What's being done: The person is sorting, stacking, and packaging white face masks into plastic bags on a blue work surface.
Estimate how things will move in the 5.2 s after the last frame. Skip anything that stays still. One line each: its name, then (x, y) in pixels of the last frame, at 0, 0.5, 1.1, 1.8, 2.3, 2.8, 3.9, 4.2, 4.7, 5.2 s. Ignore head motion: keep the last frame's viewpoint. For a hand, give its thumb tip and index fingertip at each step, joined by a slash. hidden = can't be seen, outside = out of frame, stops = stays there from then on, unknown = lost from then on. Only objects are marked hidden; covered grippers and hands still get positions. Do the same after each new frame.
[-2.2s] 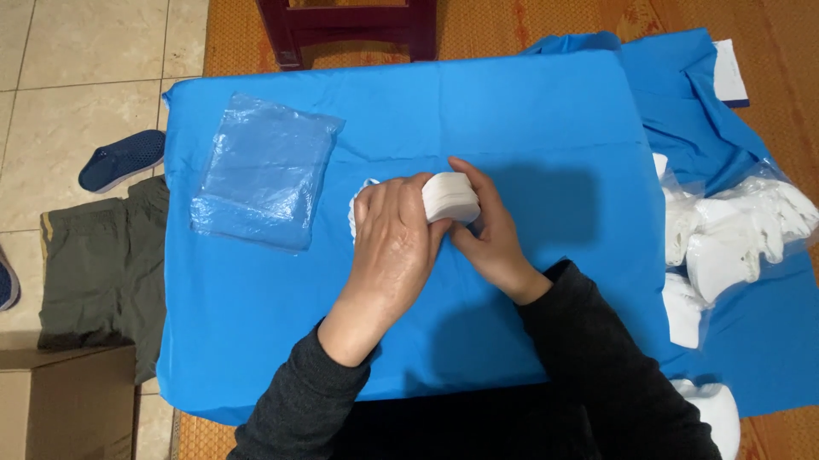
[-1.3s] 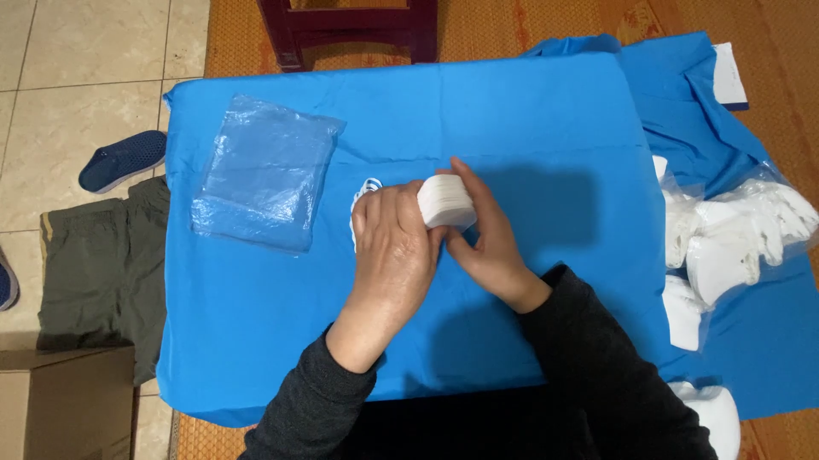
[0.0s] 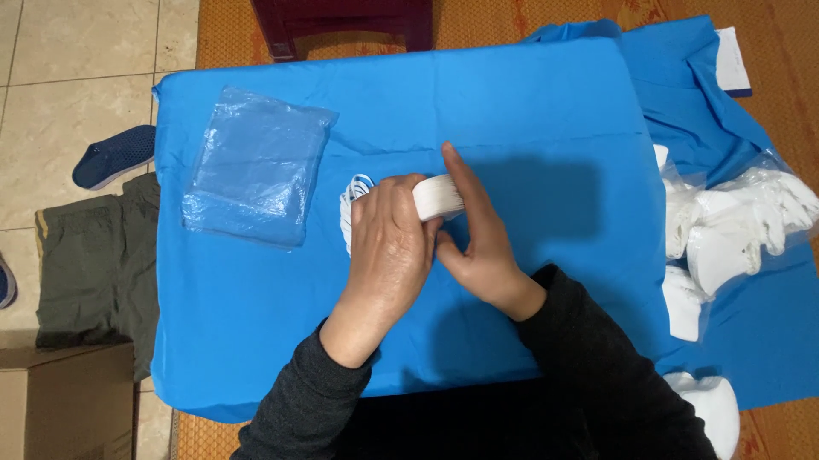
stack of white face masks: (430, 201) (427, 200) (380, 220) (424, 205) (404, 220) (427, 221) (427, 238) stops
clear plastic bag: (258, 167) (258, 167) (258, 167) (258, 167) (258, 167) (258, 167) (258, 167) (258, 167) (296, 147) (345, 132)
left hand: (437, 217)/(421, 180) (432, 217)/(417, 181) (379, 227)/(351, 177) (430, 222)/(411, 186) (413, 232)/(383, 180) (434, 237)/(410, 189) (296, 265)/(293, 232) (257, 225)/(254, 167) (282, 172)/(288, 163) (344, 176)/(349, 142)
right hand: (442, 236)/(448, 154) (452, 226)/(463, 148) (475, 213)/(473, 138) (491, 192)/(454, 149) (560, 163)/(498, 120) (428, 244)/(440, 159) (443, 225)/(438, 172) stops

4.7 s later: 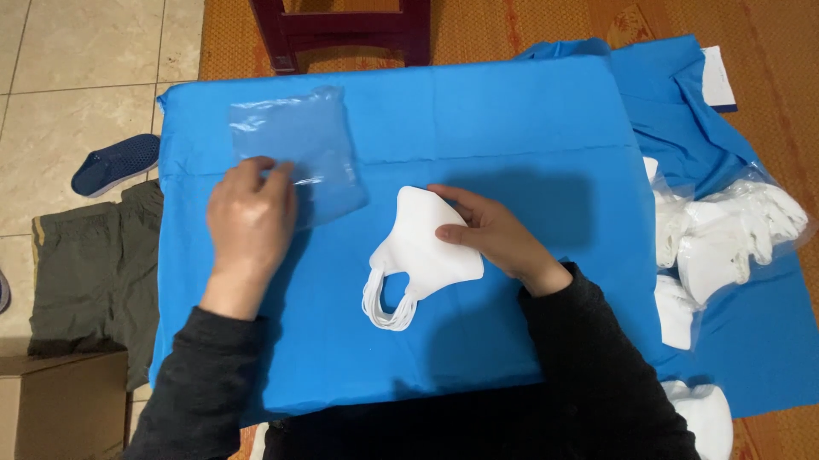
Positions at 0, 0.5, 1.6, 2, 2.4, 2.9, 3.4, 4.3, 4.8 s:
stack of white face masks: (422, 247) (422, 250) (406, 267) (416, 250) (416, 260) (411, 250) (411, 244) (409, 240) (405, 228)
clear plastic bag: (297, 156) (345, 142) (403, 158) (405, 153) (405, 153) (412, 147) (413, 147) (398, 151) (392, 149)
left hand: (282, 180)/(288, 172) (343, 184)/(348, 152) (376, 195)/(382, 179) (376, 190)/(374, 177) (384, 179)/(376, 174) (384, 185)/(381, 168) (387, 195)/(380, 166) (407, 217)/(402, 194) (399, 201)/(394, 197)
right hand: (437, 234)/(431, 184) (436, 235)/(429, 185) (429, 253)/(409, 197) (430, 243)/(420, 182) (429, 244)/(400, 231) (434, 234)/(411, 209) (435, 230)/(420, 204) (436, 226)/(426, 193) (446, 252)/(416, 198)

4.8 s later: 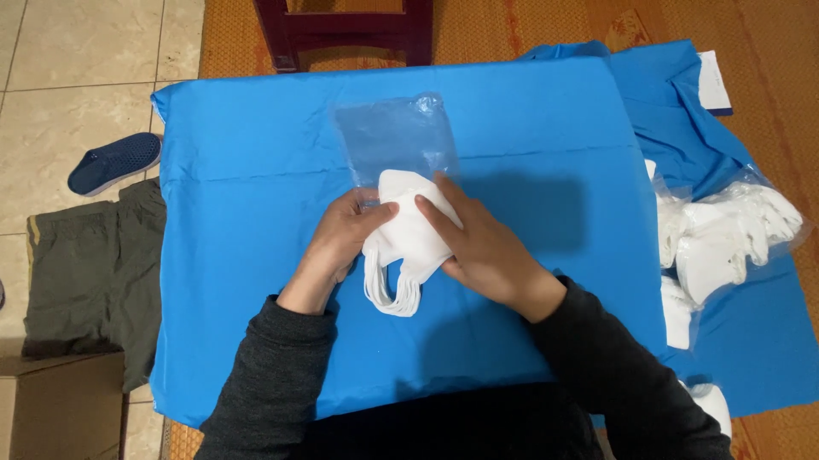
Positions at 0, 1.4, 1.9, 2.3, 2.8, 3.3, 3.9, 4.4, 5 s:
stack of white face masks: (407, 227) (412, 189) (404, 162) (395, 136) (386, 127) (398, 139) (397, 135) (399, 137) (409, 138)
clear plastic bag: (397, 148) (400, 140) (388, 134) (384, 131) (383, 135) (398, 146) (397, 145) (398, 148) (407, 155)
left hand: (402, 201)/(396, 197) (370, 203)/(371, 178) (369, 200)/(335, 159) (373, 207)/(356, 144) (377, 212)/(385, 158) (335, 195)/(337, 168) (395, 220)/(366, 179) (360, 194)/(347, 151) (373, 187)/(379, 157)
right hand: (447, 252)/(419, 198) (447, 197)/(392, 175) (435, 187)/(376, 155) (397, 156)/(359, 129) (414, 164)/(357, 119) (417, 228)/(409, 175) (415, 225)/(411, 176) (394, 245)/(380, 210) (425, 251)/(406, 221)

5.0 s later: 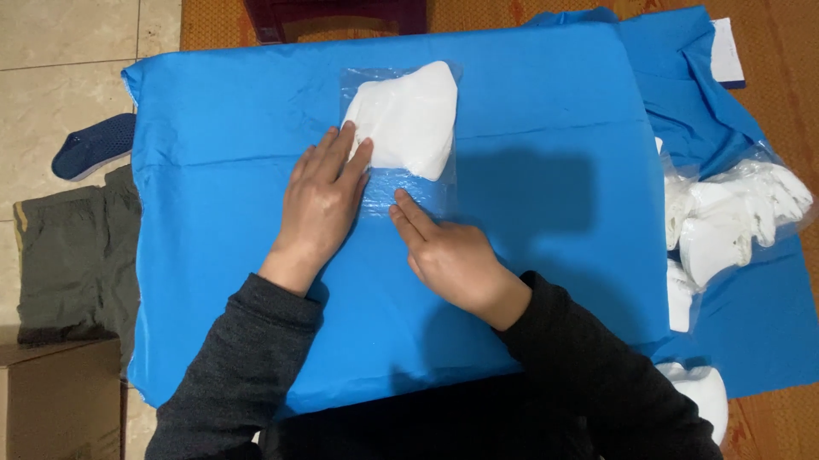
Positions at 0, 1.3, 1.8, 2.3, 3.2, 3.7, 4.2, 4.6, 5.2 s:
stack of white face masks: (402, 120) (403, 130) (405, 133) (510, 211) (713, 378) (699, 401) stops
clear plastic bag: (399, 138) (399, 130) (401, 134) (502, 210) (723, 380) (706, 401) stops
loose stack of white face masks: (680, 295) (680, 295) (680, 295) (680, 295) (680, 295) (711, 304) (743, 340) outside (413, 136)
clear plastic bag: (682, 293) (682, 293) (682, 293) (682, 293) (682, 293) (711, 302) (738, 335) outside (411, 116)
left hand: (363, 174)/(369, 142) (377, 188)/(375, 187) (375, 177)/(319, 112) (447, 298)/(403, 203) (453, 408)/(468, 373) (398, 381)/(411, 343) (390, 369)/(402, 335) (428, 356)/(439, 320) (363, 143)/(346, 119)
right hand: (419, 242)/(398, 210) (462, 163)/(457, 168) (453, 161)/(460, 168) (530, 238)/(523, 186) (628, 392)/(648, 361) (666, 308)/(712, 318) (763, 398)/(738, 340) outside (549, 177)/(563, 138)

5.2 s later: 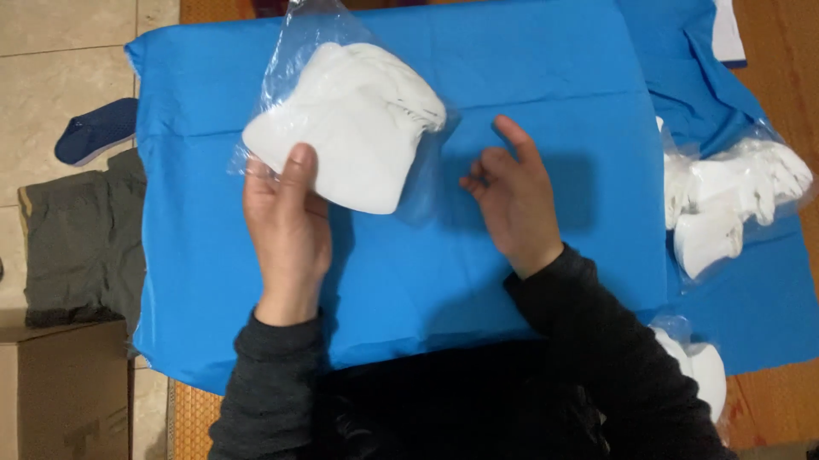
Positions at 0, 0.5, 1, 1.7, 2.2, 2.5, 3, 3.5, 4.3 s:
loose stack of white face masks: (348, 128) (350, 129) (331, 137) (349, 193) (487, 123) (495, 102) (494, 94) stops
clear plastic bag: (339, 109) (346, 112) (325, 116) (279, 100) (220, 171) (216, 162) stops
single white face mask: hidden hidden hidden hidden hidden hidden (503, 84) (392, 124) (392, 138)
left hand: (301, 138)/(285, 119) (286, 134)/(226, 107) (299, 144)/(285, 114) (190, 105)/(218, 74) (184, 138)/(140, 104) (235, 106)/(200, 70) (343, 156)/(352, 145) (362, 166)/(324, 111) (332, 170)/(341, 154)
right hand: (485, 156)/(496, 121) (388, 153)/(396, 122) (358, 205)/(367, 136) (371, 196)/(381, 127) (513, 113)/(531, 58) (521, 95)/(540, 54) (529, 91)/(542, 72) (436, 131)/(427, 101) (440, 146)/(414, 136)

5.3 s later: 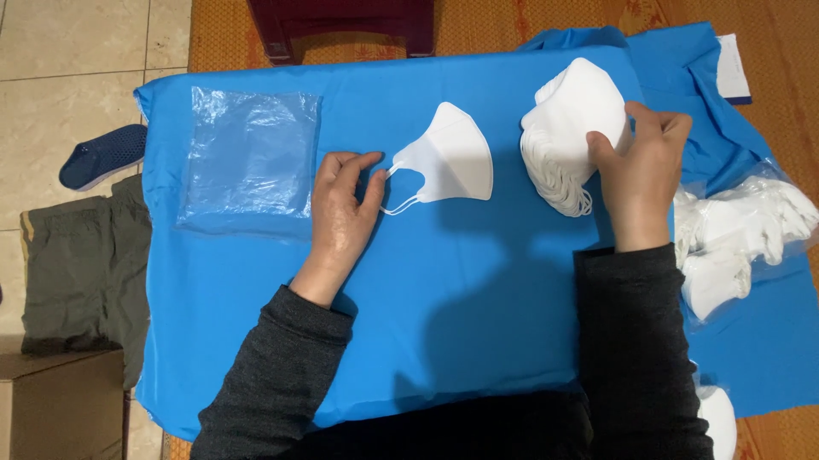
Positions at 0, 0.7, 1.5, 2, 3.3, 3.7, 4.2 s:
single white face mask: (581, 112) (533, 106) (449, 154) stops
left hand: (381, 173)/(377, 152) (395, 176)/(376, 131) (386, 181)/(392, 159) (378, 175)/(384, 157) stops
right hand: (595, 138)/(634, 105) (570, 138)/(573, 143) (495, 158)/(484, 132) (490, 158)/(480, 139) (591, 142)/(639, 104) (589, 142)/(634, 106) (623, 132)/(633, 105)

